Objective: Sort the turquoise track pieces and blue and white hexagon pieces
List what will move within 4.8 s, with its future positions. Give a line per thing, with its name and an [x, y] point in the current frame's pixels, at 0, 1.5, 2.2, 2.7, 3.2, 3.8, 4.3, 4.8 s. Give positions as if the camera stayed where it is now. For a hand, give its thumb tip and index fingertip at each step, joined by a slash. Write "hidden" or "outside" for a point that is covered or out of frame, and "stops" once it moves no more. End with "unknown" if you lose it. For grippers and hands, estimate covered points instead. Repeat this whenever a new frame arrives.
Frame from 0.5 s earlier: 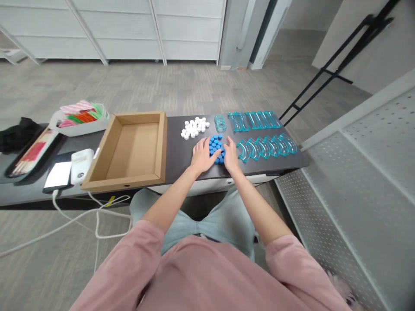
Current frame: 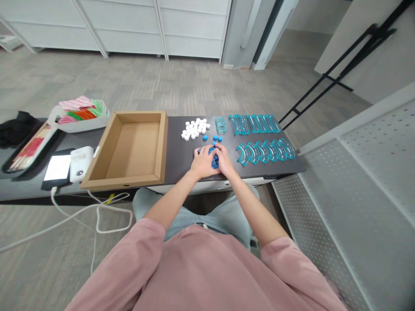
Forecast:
blue hexagon pieces: [215, 158] [207, 151] [210, 150] [210, 149] [209, 149] [208, 150] [206, 146] [204, 146]
left hand: [220, 168]/[218, 152] [203, 161]/[202, 159] [203, 159]/[202, 156] [206, 161]/[205, 159] [205, 160]/[203, 160] [204, 153]/[203, 155] [144, 139]/[140, 144] [125, 141]/[126, 144]
right hand: [216, 148]/[213, 144] [207, 157]/[208, 149] [208, 153]/[211, 151] [209, 151]/[213, 150] [211, 149]/[215, 150] [211, 150]/[215, 150] [212, 150]/[216, 150] [208, 148]/[211, 149]

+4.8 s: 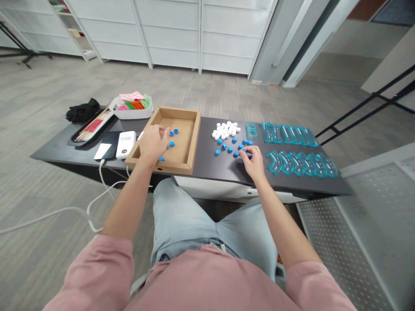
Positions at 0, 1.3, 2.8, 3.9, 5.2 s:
blue hexagon pieces: [233, 147] [157, 149] stops
left hand: [168, 129]/[166, 133] [237, 159]/[231, 144] [224, 147]/[220, 149] [227, 185]/[232, 184] [224, 168]/[226, 161]
right hand: [239, 149]/[241, 151] [234, 145]/[234, 137] [236, 151]/[237, 150] [159, 132]/[160, 132] [213, 144]/[216, 139]

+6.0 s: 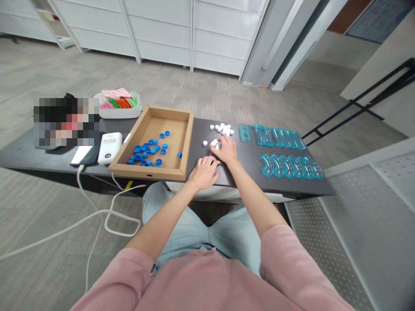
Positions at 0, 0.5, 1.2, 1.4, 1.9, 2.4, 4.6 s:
right hand: [211, 144]/[215, 142] [213, 143]/[215, 142] [212, 139]/[215, 145] [213, 138]/[216, 145] [215, 128]/[219, 140] [137, 137]/[147, 140] [171, 131]/[169, 128]

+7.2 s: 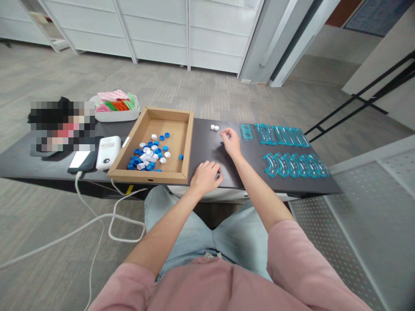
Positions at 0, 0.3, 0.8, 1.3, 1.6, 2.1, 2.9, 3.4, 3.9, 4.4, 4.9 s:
white hexagon pieces: [227, 136] [170, 129] [152, 155] stops
bunch of curved turquoise track pieces: [279, 165] [279, 165] [279, 165] [279, 165] [279, 165] [279, 165] [252, 164] [240, 157] [235, 141] [211, 130] [164, 131]
right hand: [222, 133]/[219, 133] [160, 129]/[163, 129] [202, 120]/[201, 116] [208, 125]/[208, 127] [160, 132]/[159, 134] [248, 147]/[252, 142] [246, 167]/[254, 151] [236, 161]/[243, 144] [229, 142]/[237, 128] [206, 127]/[213, 115] [163, 133]/[162, 112]

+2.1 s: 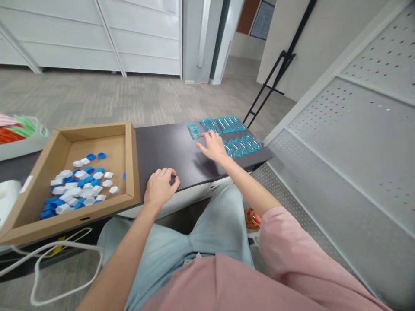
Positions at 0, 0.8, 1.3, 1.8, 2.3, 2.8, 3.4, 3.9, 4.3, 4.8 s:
bunch of curved turquoise track pieces: [234, 149] [208, 157] [194, 154] [184, 141] [155, 136] [95, 151] [100, 154] stops
right hand: [196, 144]/[199, 137] [201, 161]/[205, 145] [190, 159]/[193, 141] [178, 143]/[182, 128] [147, 134]/[152, 121] [93, 154]/[82, 130] [221, 139]/[226, 130] [211, 132]/[217, 124] [205, 137]/[210, 130] [210, 131]/[212, 131]

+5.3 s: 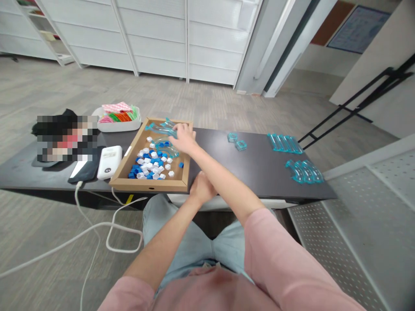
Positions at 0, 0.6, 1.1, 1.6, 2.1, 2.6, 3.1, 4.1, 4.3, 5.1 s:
bunch of straight turquoise track pieces: [162, 129] [163, 138] [163, 138] [163, 138] [163, 138] [163, 138] [163, 138] hidden hidden hidden
short turquoise track pieces: [236, 141] [232, 139] [210, 131] [155, 160] [157, 163] [157, 163] [157, 163] hidden hidden hidden
bunch of straight turquoise track pieces: [285, 143] [285, 143] [285, 143] [285, 143] [280, 143] [274, 142] [239, 154] [155, 136] [156, 139] [159, 139]
left hand: [216, 183]/[218, 179] [218, 182]/[218, 181] [219, 182]/[218, 181] [215, 183]/[218, 175] [218, 181]/[216, 183] [220, 182]/[217, 184] [220, 181]/[220, 180] [143, 147]/[145, 143] [139, 157]/[137, 152] [160, 152]/[158, 158]
right hand: [167, 137]/[170, 130] [225, 141]/[230, 135] [206, 133]/[208, 131] [155, 164]/[151, 158] [272, 135]/[281, 133] [267, 143]/[280, 138] [238, 161]/[247, 150] [157, 135]/[167, 131] [163, 132]/[171, 129] [168, 128]/[169, 121]

